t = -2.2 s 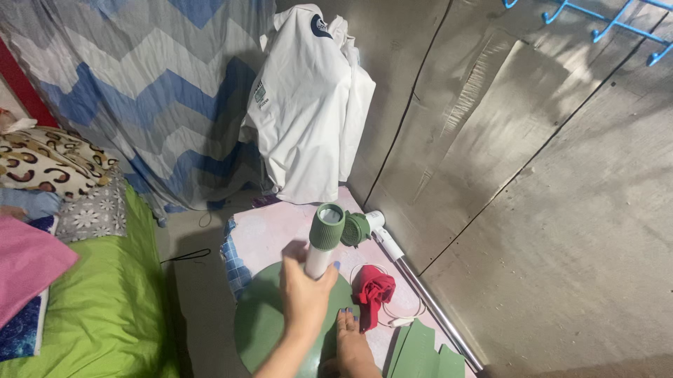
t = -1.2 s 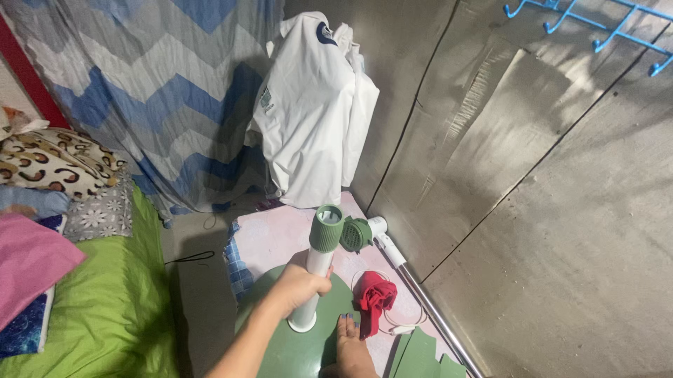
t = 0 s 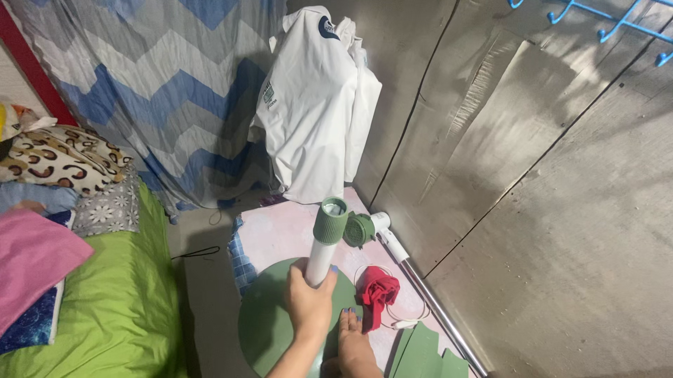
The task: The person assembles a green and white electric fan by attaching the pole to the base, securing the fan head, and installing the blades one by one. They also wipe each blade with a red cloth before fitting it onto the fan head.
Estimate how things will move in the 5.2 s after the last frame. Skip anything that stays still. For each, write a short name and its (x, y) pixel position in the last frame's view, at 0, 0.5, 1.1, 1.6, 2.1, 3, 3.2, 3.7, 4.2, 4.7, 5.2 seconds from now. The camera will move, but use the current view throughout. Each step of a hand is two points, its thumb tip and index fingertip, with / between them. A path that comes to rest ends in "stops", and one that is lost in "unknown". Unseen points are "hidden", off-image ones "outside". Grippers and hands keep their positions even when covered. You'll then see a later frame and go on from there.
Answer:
left hand: (332, 270)/(311, 263) (328, 277)/(310, 255) (322, 286)/(321, 261) (328, 274)/(317, 261) (325, 282)/(316, 263) (324, 282)/(306, 253) (342, 261)/(314, 259) (325, 283)/(324, 273) (328, 265)/(304, 256) (331, 277)/(325, 266) (329, 268)/(306, 260)
right hand: (341, 355)/(348, 311) (341, 357)/(348, 308) (335, 365)/(349, 312) (339, 355)/(346, 307) (333, 363)/(345, 309) (335, 358)/(346, 309) (336, 360)/(346, 311) (338, 350)/(346, 309) (331, 363)/(345, 310) (344, 341)/(346, 306) (329, 358)/(346, 302)

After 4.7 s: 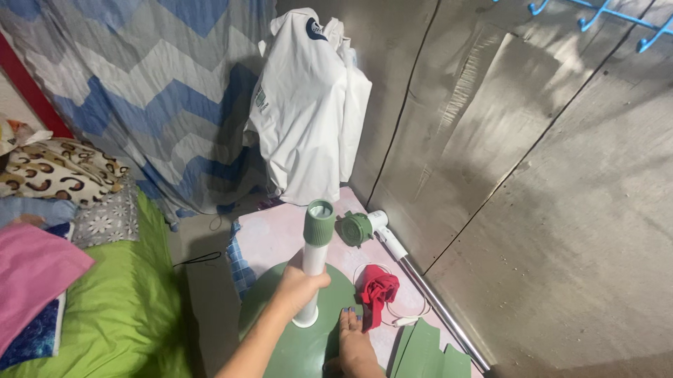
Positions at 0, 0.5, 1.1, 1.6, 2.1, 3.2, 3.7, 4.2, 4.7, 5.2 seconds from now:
left hand: (327, 277)/(321, 266) (324, 268)/(301, 261) (312, 283)/(301, 269) (347, 251)/(309, 248) (335, 251)/(325, 245) (338, 265)/(332, 254) (341, 258)/(315, 247) (330, 274)/(328, 265) (328, 280)/(329, 265) (325, 286)/(329, 273)
right hand: (345, 340)/(346, 305) (331, 358)/(346, 301) (328, 363)/(345, 305) (331, 368)/(348, 307) (328, 366)/(347, 306) (329, 365)/(348, 307) (334, 364)/(347, 305) (335, 366)/(347, 309) (334, 368)/(348, 308) (334, 372)/(348, 312)

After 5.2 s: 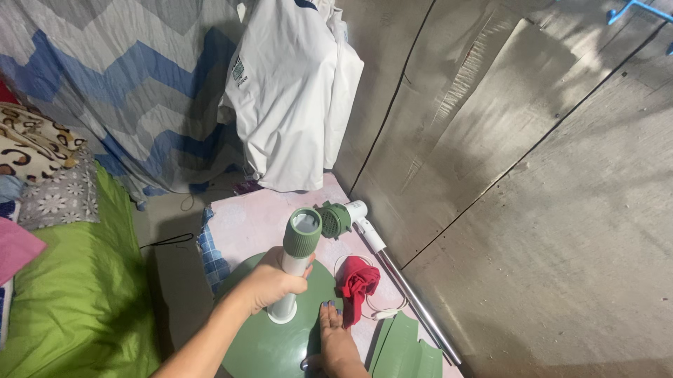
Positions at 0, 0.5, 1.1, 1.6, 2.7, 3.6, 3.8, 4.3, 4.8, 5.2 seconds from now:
left hand: (306, 286)/(310, 272) (303, 289)/(309, 276) (302, 291)/(305, 277) (303, 290)/(309, 276) (323, 261)/(314, 250) (281, 340)/(269, 310) (280, 347)/(267, 311) (289, 368)/(262, 309) (283, 360)/(264, 311) (287, 360)/(265, 307)
right hand: (312, 366)/(328, 306) (313, 363)/(329, 305) (317, 362)/(330, 307) (316, 362)/(330, 306) (318, 361)/(332, 302) (279, 311)/(284, 293) (274, 307)/(281, 295) (272, 305)/(279, 297) (278, 309)/(282, 295) (280, 305)/(286, 293)

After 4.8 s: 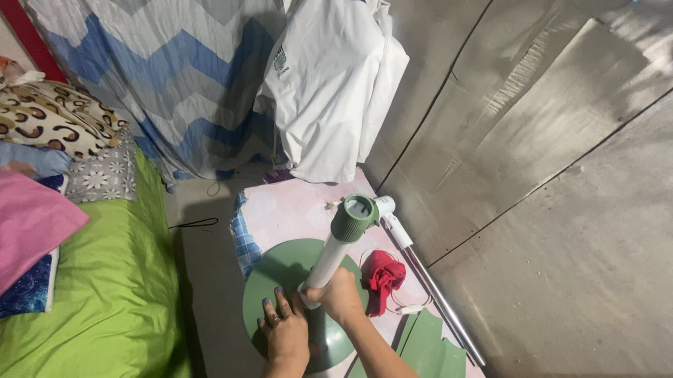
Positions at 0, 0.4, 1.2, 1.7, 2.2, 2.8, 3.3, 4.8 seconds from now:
white pole with green collar: (333, 252) (336, 248) (335, 247) (334, 253) (334, 253) (336, 261) (334, 250) (355, 262)
green and white fan head on metal rod: (406, 245) (406, 245) (406, 245) (406, 245) (409, 245) (406, 250) (405, 237) (446, 8)
left hand: (306, 342)/(290, 294) (310, 343)/(291, 290) (320, 348)/(291, 288) (309, 339)/(292, 292) (292, 299)/(286, 282) (357, 264)/(318, 213) (354, 248)/(326, 216) (372, 225)/(366, 181)
right hand: (308, 292)/(312, 280) (310, 289)/(316, 278) (311, 287)/(319, 274) (344, 282)/(347, 249) (422, 276)/(432, 262) (429, 290)/(434, 283) (428, 280)/(440, 273) (425, 121)/(425, 130)

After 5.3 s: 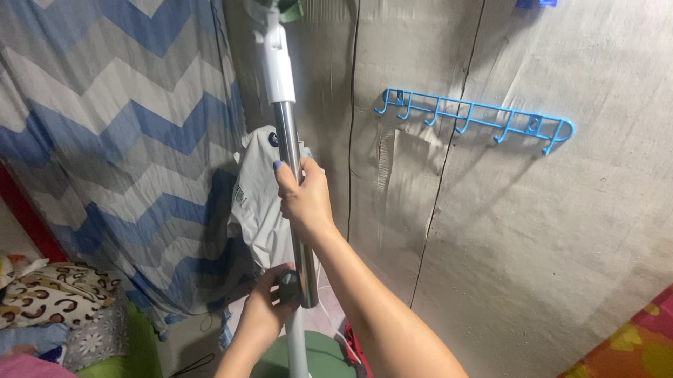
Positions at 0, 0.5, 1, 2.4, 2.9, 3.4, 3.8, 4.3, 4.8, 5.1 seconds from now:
green and white fan head on metal rod: (282, 101) (283, 79) (285, 81) (267, 92) (288, 96) (286, 107) (278, 132) (282, 155) (283, 180) (281, 185)
right hand: (276, 164)/(283, 174) (267, 142)/(278, 156) (267, 149)/(276, 159) (254, 168)/(266, 177) (266, 169)/(279, 178) (265, 176)/(277, 184) (263, 200)/(273, 208) (265, 215)/(278, 222) (268, 234)/(274, 237) (268, 240)/(273, 243)

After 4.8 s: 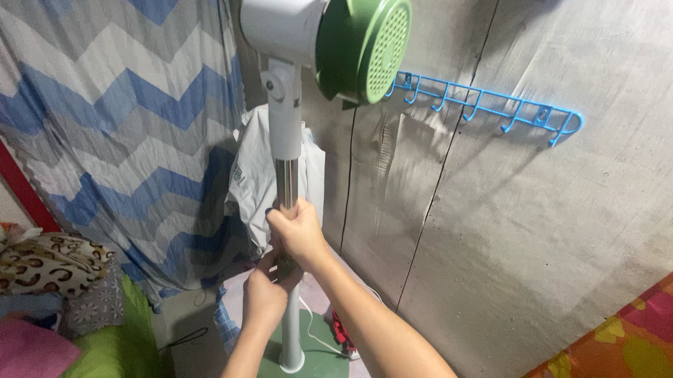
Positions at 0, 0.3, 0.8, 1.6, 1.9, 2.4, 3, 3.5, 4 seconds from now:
white pole with green collar: (290, 313) (292, 315) (293, 297) (291, 307) (291, 313) (289, 311) (288, 308) stops
green and white fan head on metal rod: (286, 159) (283, 164) (279, 168) (277, 168) (281, 170) (282, 190) (287, 216) (291, 228) (290, 238)
left hand: (301, 271)/(283, 252) (299, 274)/(281, 254) (291, 263)/(276, 243) (298, 265)/(282, 244) (302, 268)/(284, 246) (298, 266)/(281, 248) (302, 259)/(280, 245) stops
right hand: (270, 213)/(275, 216) (269, 219)/(274, 222) (260, 224)/(275, 227) (264, 192)/(269, 180) (266, 190)/(272, 185) (270, 212)/(276, 197) (275, 237)/(277, 228) (283, 238)/(284, 232) (282, 238)/(282, 232)

